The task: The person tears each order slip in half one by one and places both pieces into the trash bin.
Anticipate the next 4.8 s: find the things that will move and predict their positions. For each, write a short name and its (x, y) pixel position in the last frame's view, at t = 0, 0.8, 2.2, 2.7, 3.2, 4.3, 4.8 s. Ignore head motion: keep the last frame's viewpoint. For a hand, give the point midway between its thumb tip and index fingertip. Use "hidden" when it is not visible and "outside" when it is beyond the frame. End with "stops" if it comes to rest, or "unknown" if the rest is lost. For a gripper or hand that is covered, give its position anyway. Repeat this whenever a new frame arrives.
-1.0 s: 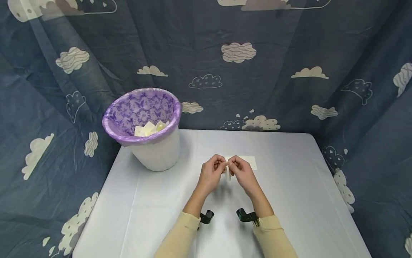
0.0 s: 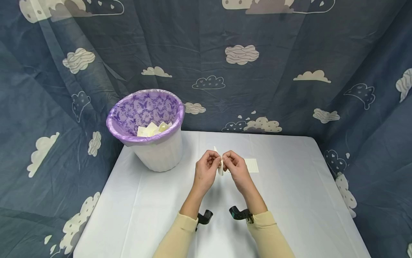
white paper order slip: (221, 166) (220, 165) (217, 159) (216, 158) (201, 145) (180, 129) (152, 122)
torn half of white slip: hidden hidden hidden hidden (226, 162) (216, 129) (183, 113)
left hand: (226, 157) (224, 156) (218, 153) (213, 151) (204, 149) (185, 135) (161, 128)
right hand: (228, 158) (229, 157) (234, 158) (236, 159) (240, 159) (225, 136) (194, 120)

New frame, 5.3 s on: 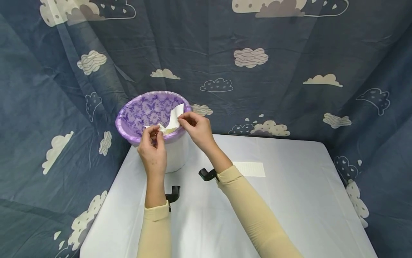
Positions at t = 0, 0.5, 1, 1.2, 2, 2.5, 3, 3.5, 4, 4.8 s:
white paper order slip: (249, 169) (249, 169) (249, 169) (249, 169) (249, 169) (249, 169) (256, 165) (255, 167) (257, 170) (253, 178)
left hand: (166, 129) (169, 127) (186, 129) (196, 131) (223, 147) (234, 154) (242, 162) (247, 164) (249, 164) (245, 169)
right hand: (185, 119) (191, 118) (204, 123) (212, 127) (246, 149) (258, 155) (259, 159) (257, 162) (252, 164) (247, 169)

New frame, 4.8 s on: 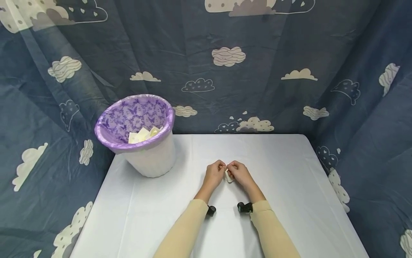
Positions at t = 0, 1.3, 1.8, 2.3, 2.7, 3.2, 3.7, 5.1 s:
white paper order slip: (229, 176) (210, 158) (209, 158) (209, 159) (209, 159) (210, 156) (209, 153) (194, 149)
left hand: (231, 166) (220, 151) (218, 152) (218, 151) (214, 150) (211, 149) (206, 148) (197, 146)
right hand: (233, 167) (221, 152) (220, 153) (221, 153) (223, 154) (224, 153) (226, 154) (229, 154)

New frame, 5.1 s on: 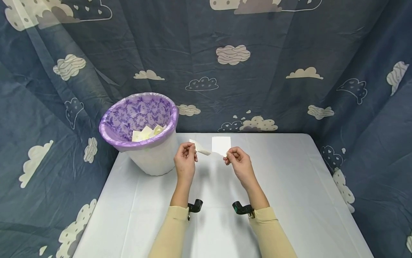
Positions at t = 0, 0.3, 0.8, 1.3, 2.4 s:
white paper order slip: (200, 148) (199, 147) (195, 140) (165, 124) (145, 127)
torn half of white slip: (221, 145) (224, 144) (218, 137) (194, 118) (158, 128)
left hand: (201, 145) (200, 144) (196, 138) (168, 124) (142, 120)
right hand: (233, 153) (235, 151) (229, 143) (206, 125) (171, 118)

